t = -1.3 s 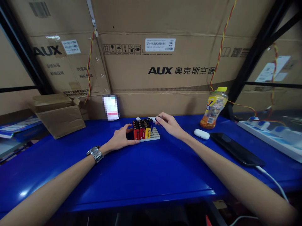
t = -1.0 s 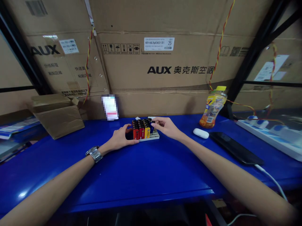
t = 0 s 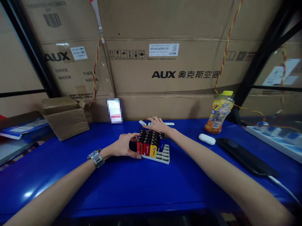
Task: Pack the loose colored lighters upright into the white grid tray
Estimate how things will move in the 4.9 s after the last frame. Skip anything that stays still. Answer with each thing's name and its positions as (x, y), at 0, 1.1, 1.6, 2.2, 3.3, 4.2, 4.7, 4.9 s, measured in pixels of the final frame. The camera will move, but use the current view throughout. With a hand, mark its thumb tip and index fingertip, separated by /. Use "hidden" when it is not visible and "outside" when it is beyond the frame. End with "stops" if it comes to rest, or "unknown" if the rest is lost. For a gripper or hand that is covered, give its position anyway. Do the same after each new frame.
white grid tray: (154, 154) (147, 140) stops
blue lighter: hidden (165, 122) (166, 124) (170, 126) (153, 133) hidden hidden hidden
left hand: (141, 157)/(142, 135) (140, 143)/(135, 130) stops
right hand: (150, 129)/(143, 126) (166, 127)/(165, 123) (161, 121)/(169, 128) (159, 124)/(166, 127) (158, 126)/(157, 122) (161, 124)/(163, 125) (170, 119)/(168, 130) (168, 118)/(166, 128)

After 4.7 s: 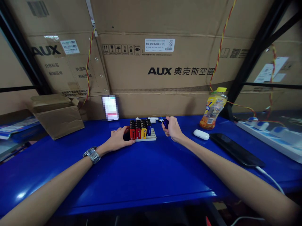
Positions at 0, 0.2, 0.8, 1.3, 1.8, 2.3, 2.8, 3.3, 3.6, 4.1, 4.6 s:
blue lighter: (166, 124) (165, 123) (139, 145) (136, 147) (152, 130) (148, 132) stops
white lighter: hidden hidden hidden (164, 121) (165, 121) (165, 122) (165, 122) (166, 123) (165, 124) (164, 123) (154, 126)
right hand: (166, 115)/(164, 126) (164, 115)/(162, 124) (152, 125)/(153, 129) (143, 149)/(141, 144) (156, 129)/(152, 125) (156, 124)/(154, 117) (164, 124)/(164, 123) (164, 125)/(163, 124) (162, 116)/(164, 126) (163, 113)/(162, 123) (155, 122)/(152, 122)

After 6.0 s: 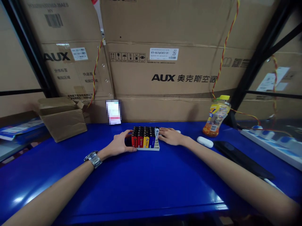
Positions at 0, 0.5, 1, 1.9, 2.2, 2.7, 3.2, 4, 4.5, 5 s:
white lighter: hidden (163, 135) (166, 124) (173, 127) (172, 129) (171, 128) (165, 127) (156, 131) stops
right hand: (157, 136)/(154, 133) (163, 138)/(157, 131) (163, 125)/(161, 123) (165, 123)/(169, 124) (170, 120)/(169, 127) (170, 120)/(170, 123) (163, 123)/(164, 127) (159, 126)/(157, 128) (156, 131)/(155, 132) (159, 129)/(158, 125)

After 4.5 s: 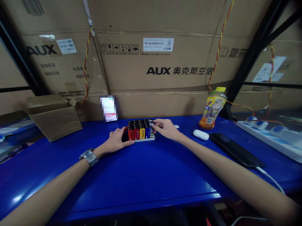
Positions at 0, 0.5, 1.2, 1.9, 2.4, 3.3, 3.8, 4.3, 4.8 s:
white lighter: hidden hidden (170, 127) (165, 119) (165, 119) (160, 125) (152, 127) stops
right hand: (152, 126)/(151, 127) (154, 124)/(153, 120) (166, 130)/(165, 128) (163, 119)/(164, 119) (161, 113)/(161, 120) (156, 118)/(159, 122) (153, 125)/(152, 121) (156, 128)/(151, 121) (169, 133)/(174, 132)

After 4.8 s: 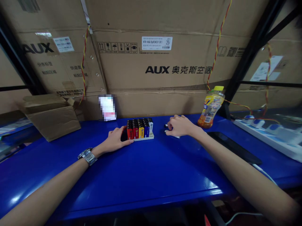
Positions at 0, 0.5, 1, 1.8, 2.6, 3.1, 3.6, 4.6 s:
white lighter: (173, 134) (164, 119) (168, 118) (154, 128) (151, 128) stops
white lighter: (175, 125) (175, 125) (175, 125) (175, 125) (175, 125) (170, 125) (166, 126) (161, 123)
right hand: (167, 132)/(173, 131) (160, 118)/(162, 119) (160, 119)/(168, 123) (153, 124)/(155, 126) (153, 129)/(154, 130) (165, 123)/(160, 121) (166, 128)/(164, 127) (160, 114)/(159, 120)

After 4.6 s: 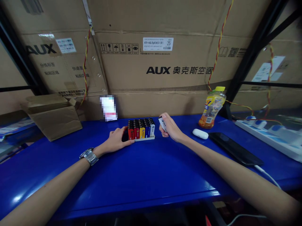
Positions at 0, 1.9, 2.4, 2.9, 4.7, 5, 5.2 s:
white grid tray: (142, 137) (155, 138) (163, 136) (160, 134) (153, 125) (156, 122) (161, 123)
left hand: (134, 140)/(130, 128) (162, 108)/(158, 111) (153, 113)/(160, 117) (147, 114)/(152, 117) (147, 119)/(150, 121) (151, 121)/(152, 120) (153, 123)/(155, 122)
right hand: (161, 115)/(160, 121) (171, 115)/(165, 115) unknown

